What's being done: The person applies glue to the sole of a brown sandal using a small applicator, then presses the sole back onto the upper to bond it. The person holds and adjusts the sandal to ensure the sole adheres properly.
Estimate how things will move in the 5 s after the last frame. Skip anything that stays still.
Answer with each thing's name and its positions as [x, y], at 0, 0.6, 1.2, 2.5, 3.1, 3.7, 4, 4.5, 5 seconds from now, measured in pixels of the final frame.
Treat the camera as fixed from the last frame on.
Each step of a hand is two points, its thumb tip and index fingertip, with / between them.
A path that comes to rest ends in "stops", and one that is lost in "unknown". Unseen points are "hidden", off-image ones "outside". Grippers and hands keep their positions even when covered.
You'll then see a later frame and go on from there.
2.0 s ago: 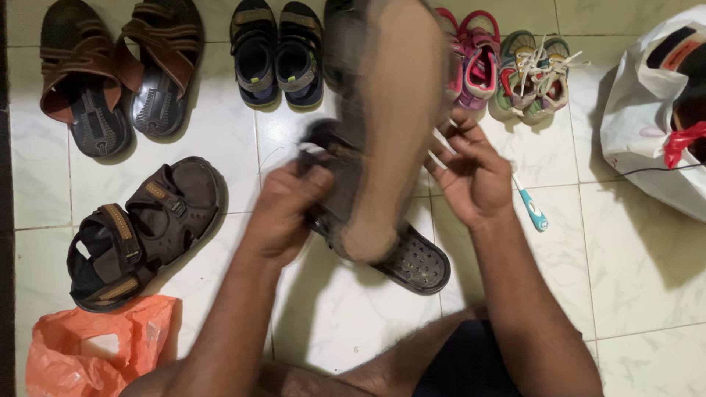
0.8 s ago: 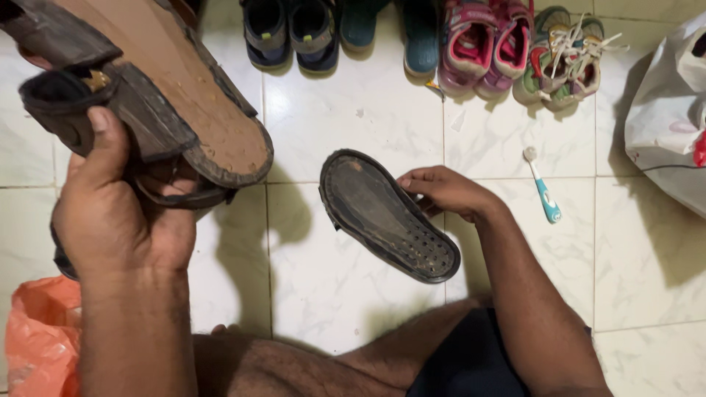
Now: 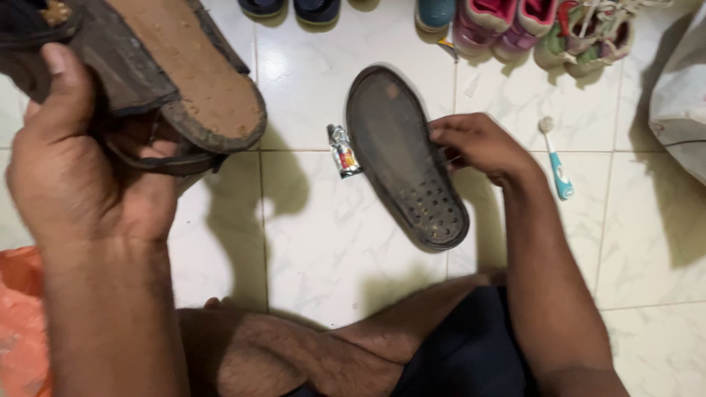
brown sandal upper with tan underside: [143, 61] [77, 32] outside outside [263, 44] [375, 113] [359, 118] stops
detached black sandal sole: [406, 158] [412, 187] stops
crumpled empty foil glue wrapper: [344, 151] [344, 151] [331, 156] [435, 114] [482, 46] stops
left hand: [56, 52]/[89, 44] [41, 43]/[65, 14] [65, 41]/[82, 13] [82, 33]/[95, 5] [232, 94]/[231, 87] [360, 172]/[308, 143] [165, 55]/[173, 27] unknown
right hand: [436, 135]/[426, 135] [349, 166]/[354, 132] [338, 180]/[328, 157] [430, 120]/[431, 133] [521, 66]/[523, 56] [518, 38]/[511, 14] [548, 19]/[485, 5] outside unknown

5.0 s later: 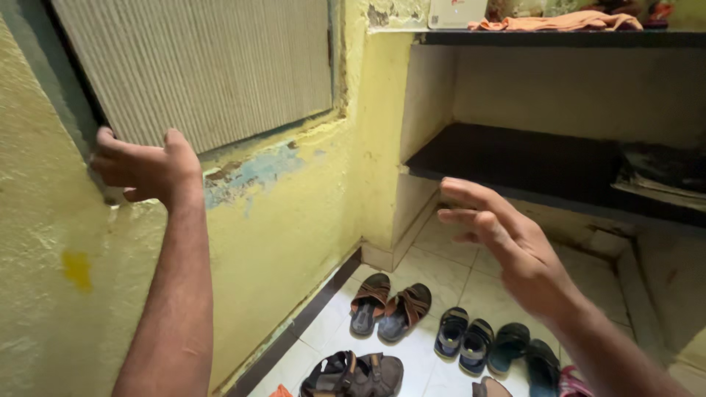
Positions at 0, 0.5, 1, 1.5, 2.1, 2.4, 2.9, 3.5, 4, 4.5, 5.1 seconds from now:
brown sandal upper with tan underside: [491, 389] [491, 389] [491, 389] [491, 389] [491, 389] [491, 389] outside [565, 395] [555, 391] [553, 385] [550, 385]
green-framed cabinet door: [204, 66] [272, 90] [412, 65] [374, 103] hidden hidden hidden hidden hidden hidden hidden
left hand: [166, 142]/[103, 136] [257, 186]/[230, 158] [474, 176]/[466, 153] [470, 309]/[475, 287] outside outside outside stops
right hand: [484, 220]/[449, 187] [350, 152]/[368, 88] [442, 108]/[459, 93] [553, 323]/[543, 283] outside outside outside outside outside outside outside

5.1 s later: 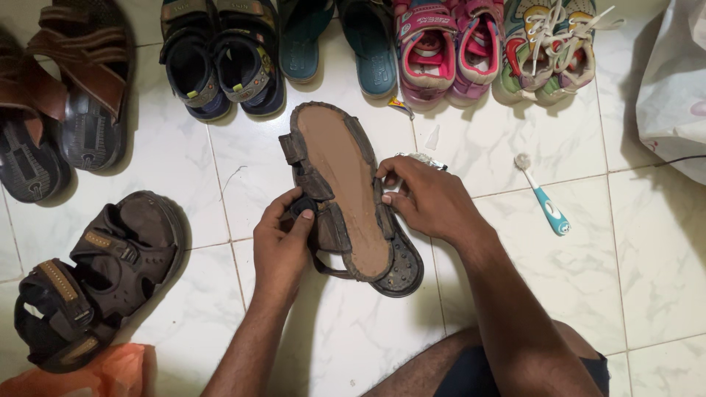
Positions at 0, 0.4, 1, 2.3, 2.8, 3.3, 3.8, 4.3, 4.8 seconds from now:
left hand: [307, 213]/[300, 191] [310, 214]/[303, 196] [338, 250]/[319, 206] [327, 230]/[291, 183] [319, 223]/[295, 185] [322, 226]/[297, 191] [346, 234]/[323, 189] [391, 278]/[364, 211] [392, 281]/[366, 213]
right hand: [387, 201]/[384, 174] [389, 190]/[387, 175] [362, 245]/[356, 152] [366, 251]/[358, 152] [363, 255]/[348, 168] [363, 255]/[346, 171] [409, 205]/[404, 181] [403, 242]/[412, 221] [407, 235]/[414, 229]

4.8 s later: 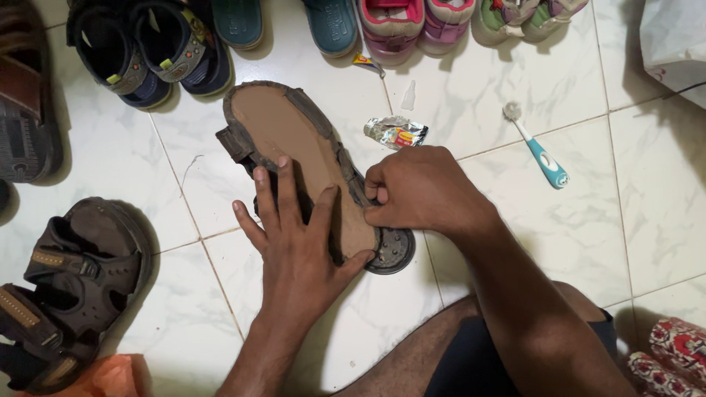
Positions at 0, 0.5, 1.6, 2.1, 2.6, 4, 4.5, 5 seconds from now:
brown sandal upper with tan underside: [300, 171] [297, 170] [295, 170] [293, 169] [293, 169] [286, 186] [277, 193] [266, 200]
new foil glue packet: hidden hidden hidden hidden hidden [596, 306] [579, 292] [565, 280]
left hand: [369, 261]/[330, 191] [366, 260]/[329, 191] [365, 260]/[329, 191] [366, 260]/[328, 192] [366, 261]/[328, 191] [310, 216]/[305, 217] [318, 225]/[311, 226] [327, 232]/[314, 229]
right hand: [379, 211]/[388, 202] [381, 209]/[378, 199] [369, 195]/[350, 174] [361, 174]/[332, 138] [356, 178]/[341, 147] [496, 191]/[492, 173] [531, 274]/[529, 251] [520, 251]/[515, 229]

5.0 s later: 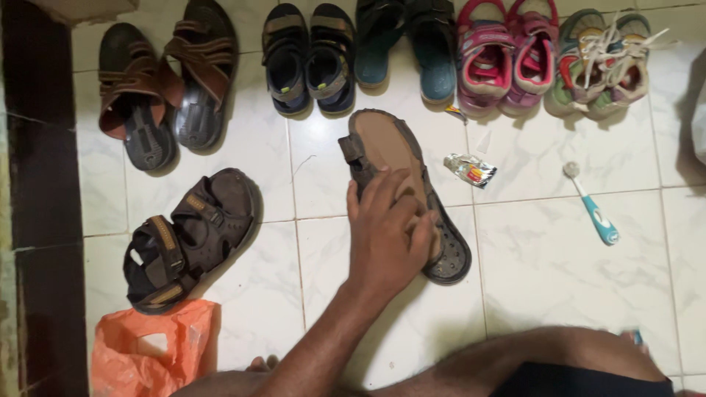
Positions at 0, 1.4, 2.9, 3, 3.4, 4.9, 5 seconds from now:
new foil glue packet: [633, 337] [410, 174] hidden hidden hidden [387, 195] [394, 200]
left hand: [429, 217]/[418, 213] [409, 187]/[404, 183] outside outside [101, 331]/[94, 318] [374, 181]/[368, 175] [382, 184]/[378, 177]
right hand: [582, 316]/[579, 290] [434, 170]/[435, 130] [436, 208]/[435, 192] [428, 208]/[426, 192] [406, 215]/[410, 196] [432, 234]/[423, 226] [427, 221]/[423, 212]

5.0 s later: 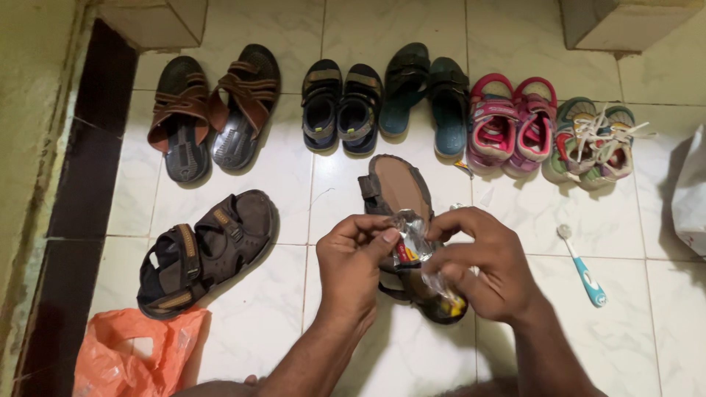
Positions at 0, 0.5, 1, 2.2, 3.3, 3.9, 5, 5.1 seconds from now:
new foil glue packet: [410, 240] [398, 237] [428, 238] hidden [498, 235] stops
small white glue applicator: hidden hidden [480, 211] [430, 252] [409, 258] [413, 242] [543, 188] [549, 186]
left hand: [394, 232]/[392, 225] [387, 236]/[390, 230] [406, 239]/[408, 228] [403, 245]/[417, 224] [392, 254]/[394, 257] [401, 252]/[412, 231] [433, 243]/[448, 226] [437, 253]/[447, 220]
right hand: [433, 266]/[431, 258] [402, 254]/[409, 236] [493, 204]/[483, 190] [445, 263]/[445, 206] [414, 261]/[407, 251] [427, 250]/[421, 239] [553, 204]/[549, 184] [559, 201]/[555, 182]

